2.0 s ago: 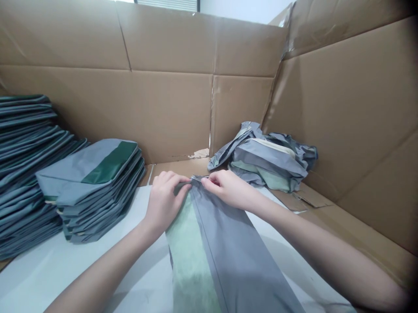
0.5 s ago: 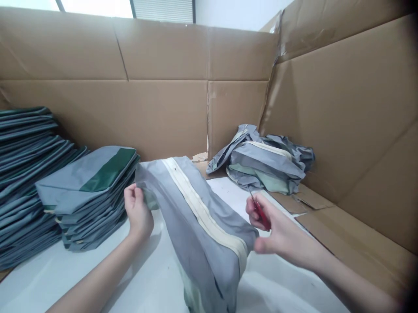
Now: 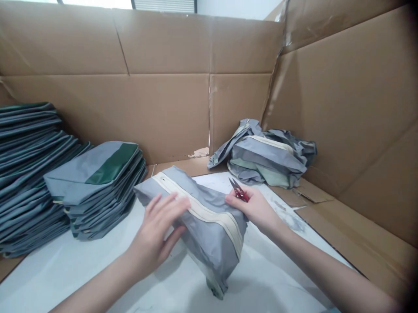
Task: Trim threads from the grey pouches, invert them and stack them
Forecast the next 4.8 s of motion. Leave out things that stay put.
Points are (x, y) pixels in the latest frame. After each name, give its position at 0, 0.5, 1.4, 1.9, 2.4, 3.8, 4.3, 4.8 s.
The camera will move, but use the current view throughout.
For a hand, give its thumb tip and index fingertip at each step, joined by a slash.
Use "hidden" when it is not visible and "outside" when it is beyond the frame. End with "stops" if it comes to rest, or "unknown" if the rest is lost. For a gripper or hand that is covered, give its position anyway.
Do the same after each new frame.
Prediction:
grey zippered pouch with green panel: (202, 222) (201, 221) (198, 211) (185, 218) (185, 221) (193, 227) (212, 237) (209, 239)
red thread snips: (238, 190) (240, 182) (244, 172) (217, 210) (214, 209) hidden hidden (223, 186)
left hand: (168, 221)/(177, 208) (186, 206)/(189, 192) (178, 184)/(175, 183) (167, 195)/(156, 207) (170, 197)/(158, 213) (158, 213)/(169, 204) (225, 184)/(220, 189) (200, 164)/(195, 172)
right hand: (225, 196)/(235, 203) (228, 185)/(246, 195) (231, 177)/(243, 183) (208, 211)/(221, 217) (204, 210)/(219, 219) (250, 176)/(248, 187) (245, 174)/(241, 187) (219, 187)/(230, 192)

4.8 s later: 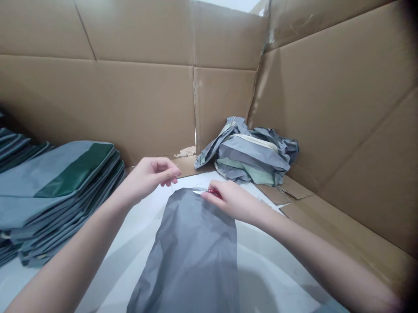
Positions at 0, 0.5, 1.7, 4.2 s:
grey zippered pouch with green panel: (193, 256) (188, 260) (178, 293) (93, 254)
red thread snips: (208, 192) (215, 165) (171, 242) (263, 211)
left hand: (181, 170)/(176, 179) (118, 169)/(126, 169) (148, 264)/(143, 262) (18, 214)/(32, 222)
right hand: (204, 194)/(216, 199) (215, 172)/(220, 180) (167, 248)/(185, 251) (268, 213)/(262, 208)

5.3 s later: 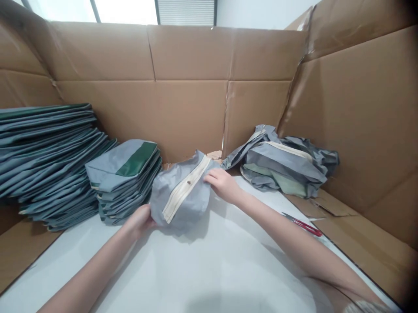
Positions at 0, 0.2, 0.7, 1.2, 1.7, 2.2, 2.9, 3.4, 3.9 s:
grey zippered pouch with green panel: (184, 196) (187, 205) (192, 206) (193, 208) (195, 219) (192, 215) (199, 177) (188, 212) (192, 222)
right hand: (211, 181)/(206, 183) (212, 197)/(206, 199) (195, 228)/(180, 218) (199, 229)/(183, 223) (200, 249)/(205, 245) (214, 288)/(216, 258) (237, 182)/(232, 174) (228, 235)/(218, 241) (218, 260)/(233, 251)

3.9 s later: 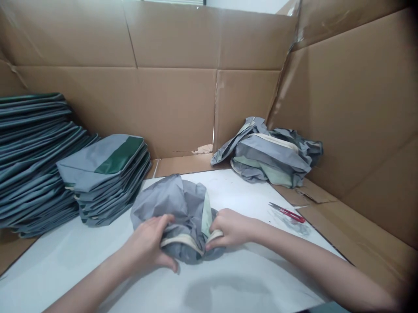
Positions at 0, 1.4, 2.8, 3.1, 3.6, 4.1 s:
grey zippered pouch with green panel: (180, 217) (201, 207) (215, 194) (212, 196) (211, 199) (202, 216)
left hand: (175, 248)/(176, 222) (161, 157)/(188, 162) unknown
right hand: (205, 253)/(221, 243) (243, 161)/(232, 159) (252, 185)/(234, 187) (230, 207)/(223, 183) (241, 232)/(219, 183) (200, 227)/(186, 207)

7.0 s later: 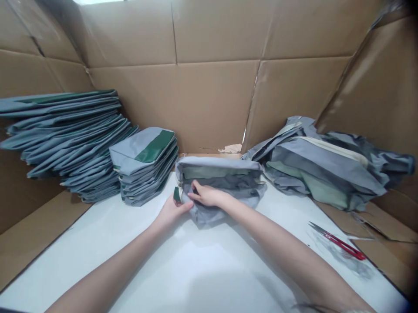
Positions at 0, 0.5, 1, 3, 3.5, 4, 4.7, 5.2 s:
grey zippered pouch with green panel: (219, 187) (213, 186) (217, 182) (222, 187) (222, 193) (225, 193) (219, 203) (219, 190)
left hand: (196, 202)/(193, 190) (184, 192)/(183, 194) (193, 185)/(189, 186) (193, 182)/(194, 181) (177, 179)/(183, 179) (184, 183)/(184, 183) (180, 179)/(179, 181) (176, 183)/(178, 182)

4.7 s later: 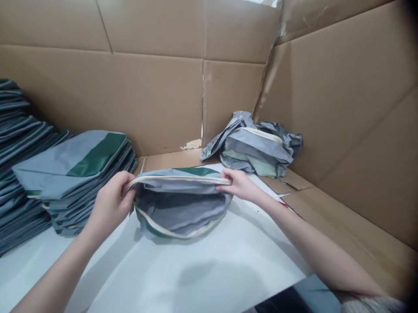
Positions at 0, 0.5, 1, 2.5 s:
grey zippered pouch with green panel: (183, 202) (181, 189) (182, 213) (185, 211)
left hand: (136, 188)/(136, 190) (132, 193)/(135, 192) (150, 198)/(138, 194) (223, 220)/(224, 229)
right hand: (220, 186)/(226, 183) (239, 172)/(241, 173) (234, 178)/(229, 176) (236, 174)/(234, 169)

